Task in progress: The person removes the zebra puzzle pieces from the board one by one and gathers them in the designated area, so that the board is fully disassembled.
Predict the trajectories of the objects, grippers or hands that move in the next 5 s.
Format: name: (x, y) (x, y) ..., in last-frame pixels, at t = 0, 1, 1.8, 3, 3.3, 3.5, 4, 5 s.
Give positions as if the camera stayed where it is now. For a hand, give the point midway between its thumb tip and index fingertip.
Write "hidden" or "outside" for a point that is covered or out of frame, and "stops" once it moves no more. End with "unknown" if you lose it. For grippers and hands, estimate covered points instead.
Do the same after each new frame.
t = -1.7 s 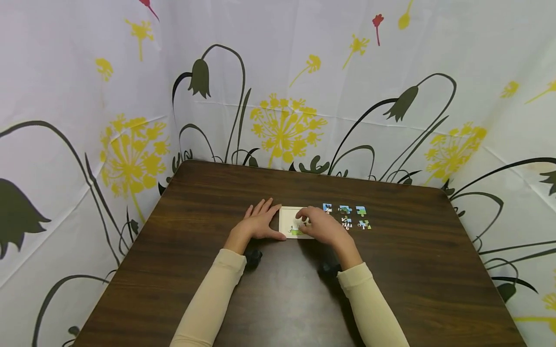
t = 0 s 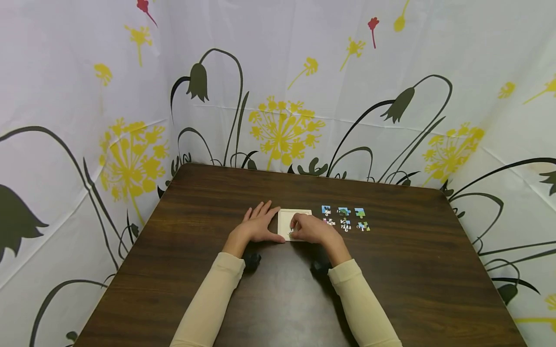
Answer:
right hand: (281, 231) (280, 230) (280, 226) (283, 223) (291, 223) (298, 222) (322, 230) (337, 237)

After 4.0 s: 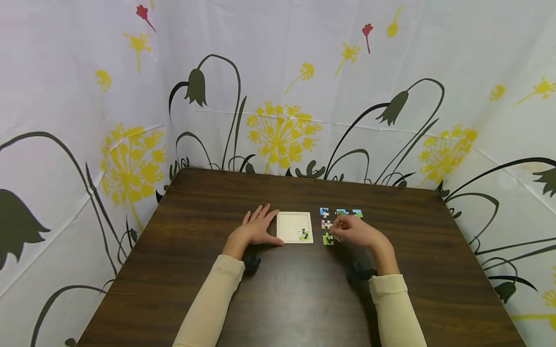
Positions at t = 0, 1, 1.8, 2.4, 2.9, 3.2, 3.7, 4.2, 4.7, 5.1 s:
green and black zebra puzzle corner piece: (304, 233) (304, 233) (304, 233) (304, 233) (304, 233) (305, 233) (304, 234) (304, 234) (306, 232) (316, 232)
right hand: (320, 231) (335, 239) (336, 234) (296, 228) (292, 233) (293, 233) (294, 229) (295, 228) (296, 225) (307, 225)

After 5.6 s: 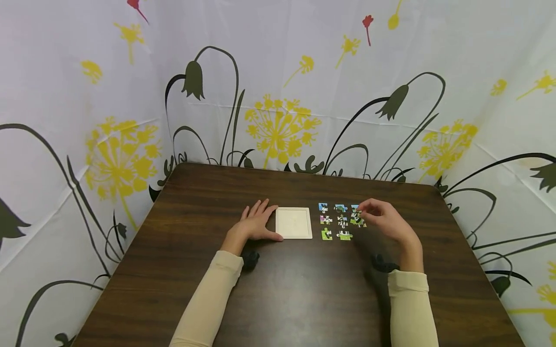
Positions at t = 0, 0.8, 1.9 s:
green and black zebra puzzle corner piece: (356, 221) (362, 234) (363, 236)
right hand: (347, 213) (353, 225) (351, 229)

